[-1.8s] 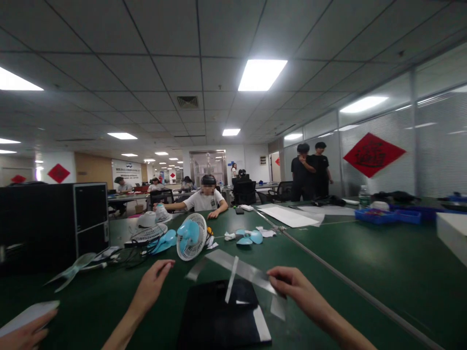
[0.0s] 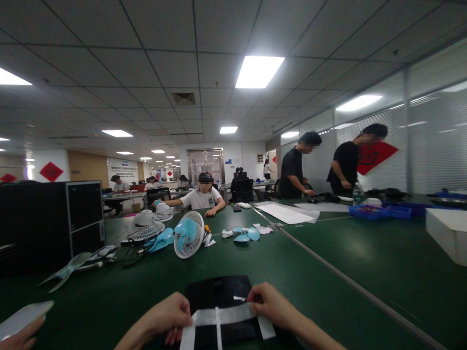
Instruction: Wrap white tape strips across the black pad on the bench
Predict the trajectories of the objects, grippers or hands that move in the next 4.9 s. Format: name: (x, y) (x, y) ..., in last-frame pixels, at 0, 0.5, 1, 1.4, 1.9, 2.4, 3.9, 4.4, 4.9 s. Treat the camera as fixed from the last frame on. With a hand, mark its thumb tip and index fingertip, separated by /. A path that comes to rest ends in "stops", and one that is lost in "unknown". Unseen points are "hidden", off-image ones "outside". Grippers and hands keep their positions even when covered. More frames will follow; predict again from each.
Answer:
left hand: (193, 324)/(189, 325) (194, 325)/(189, 325) (189, 327)/(187, 326) (189, 325)/(194, 319) (203, 322)/(211, 327) (204, 319)/(209, 327) (196, 321)/(202, 324) (193, 323)/(192, 320) (172, 303)/(170, 305)
right hand: (256, 308)/(248, 307) (256, 308)/(248, 307) (256, 308)/(247, 306) (255, 309)/(249, 305) (230, 320)/(224, 327) outside/(221, 342) (241, 317)/(232, 319) (261, 311)/(251, 310) (251, 293)/(245, 293)

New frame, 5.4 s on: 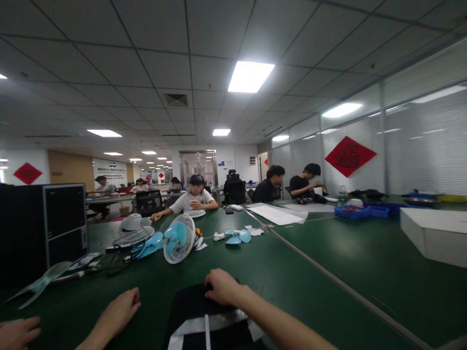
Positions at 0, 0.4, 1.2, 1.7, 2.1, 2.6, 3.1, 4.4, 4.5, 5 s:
black flat pad: (209, 315) (216, 309) (315, 283) stops
E-shaped white tape strips: (207, 323) (211, 311) (305, 275) (303, 276) (303, 276) (303, 276) (304, 276) (266, 269) (263, 272) (262, 272)
right hand: (209, 296)/(206, 288) (216, 282)/(216, 279) (321, 265)/(322, 269) (320, 264)/(323, 267) (334, 297)/(339, 300) (333, 299)/(336, 304) (331, 302)/(333, 302) (281, 279)/(276, 283) (279, 285)/(276, 290) (316, 266)/(317, 267)

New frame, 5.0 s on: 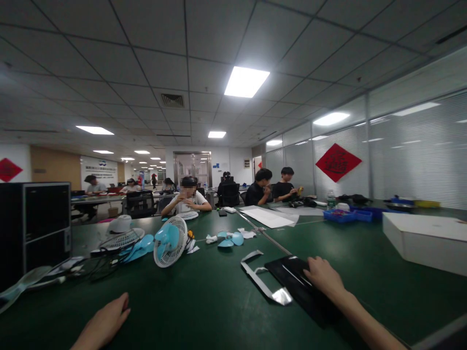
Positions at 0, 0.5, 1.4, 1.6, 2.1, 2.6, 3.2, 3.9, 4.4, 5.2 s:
black flat pad: (305, 284) (308, 272) (191, 324) (185, 328) (187, 325) stops
E-shaped white tape strips: (253, 275) (253, 275) (253, 275) (253, 275) (253, 275) (253, 275) (243, 250) (185, 289) (186, 325) (184, 330)
right hand: (305, 267)/(306, 268) (319, 257)/(319, 260) (193, 302)/(189, 297) (185, 305)/(181, 301) (223, 289)/(218, 278) (273, 294)/(271, 299) (271, 267)/(267, 270) (220, 289)/(218, 291) (225, 313)/(221, 311) (222, 315)/(218, 313)

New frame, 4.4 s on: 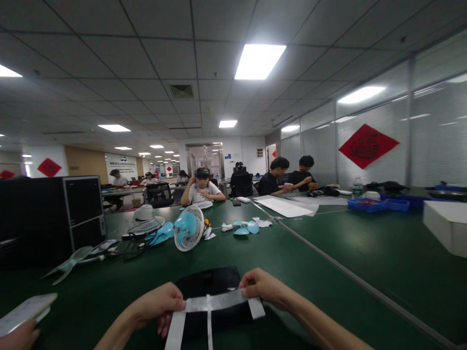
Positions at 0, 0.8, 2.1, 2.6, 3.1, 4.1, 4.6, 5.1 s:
left hand: (190, 304)/(178, 316) (187, 313)/(174, 320) (195, 311)/(203, 315) (197, 311)/(202, 315) (197, 310)/(203, 313) (192, 312)/(200, 316) (184, 316)/(189, 316) unknown
right hand: (245, 295)/(240, 293) (242, 297)/(238, 295) (223, 312)/(211, 317) (212, 340)/(208, 333) unknown

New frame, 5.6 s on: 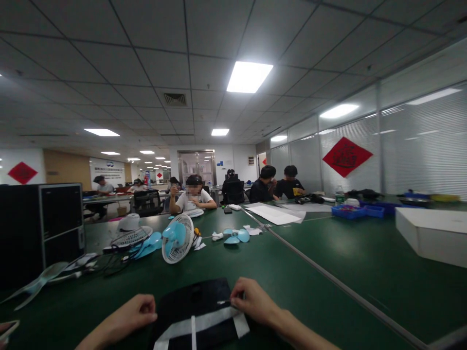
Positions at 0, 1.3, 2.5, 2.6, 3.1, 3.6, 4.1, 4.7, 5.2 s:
black flat pad: (196, 315) (208, 308) (315, 285) stops
E-shaped white tape strips: (193, 324) (203, 309) (302, 276) (302, 276) (302, 276) (301, 273) (269, 228) (256, 261) (255, 261)
right hand: (235, 303)/(231, 304) (213, 281)/(212, 276) (321, 271)/(327, 276) (322, 273)/(328, 280) (334, 304)/(333, 301) (324, 291)/(320, 292) (292, 248)/(290, 249) (261, 274)/(262, 272) (323, 268)/(325, 272)

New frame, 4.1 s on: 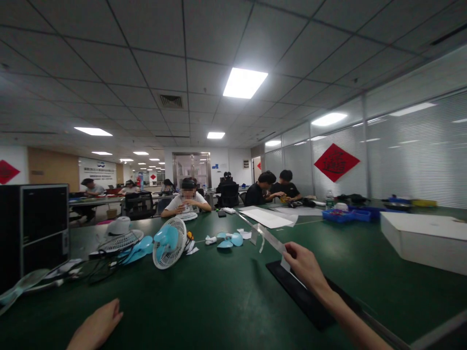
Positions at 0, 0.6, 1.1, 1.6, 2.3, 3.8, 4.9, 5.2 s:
black flat pad: (305, 289) (305, 289) (305, 289) (299, 273) (204, 327) (190, 332) stops
E-shaped white tape strips: (263, 231) (249, 265) (249, 265) (249, 265) (249, 265) (259, 259) (190, 305) (188, 334)
left hand: (119, 312)/(117, 320) (120, 312)/(117, 320) (119, 313)/(116, 320) (121, 311)/(118, 319) (129, 308)/(126, 315) (164, 318)/(165, 301) (168, 310)/(164, 321) (164, 341)/(152, 349)
right hand: (284, 251)/(283, 253) (254, 279)/(255, 277) (314, 272)/(316, 276) (309, 256)/(309, 259) (204, 303)/(203, 298) (267, 259)/(265, 261) (224, 302)/(220, 305) (227, 325)/(222, 323)

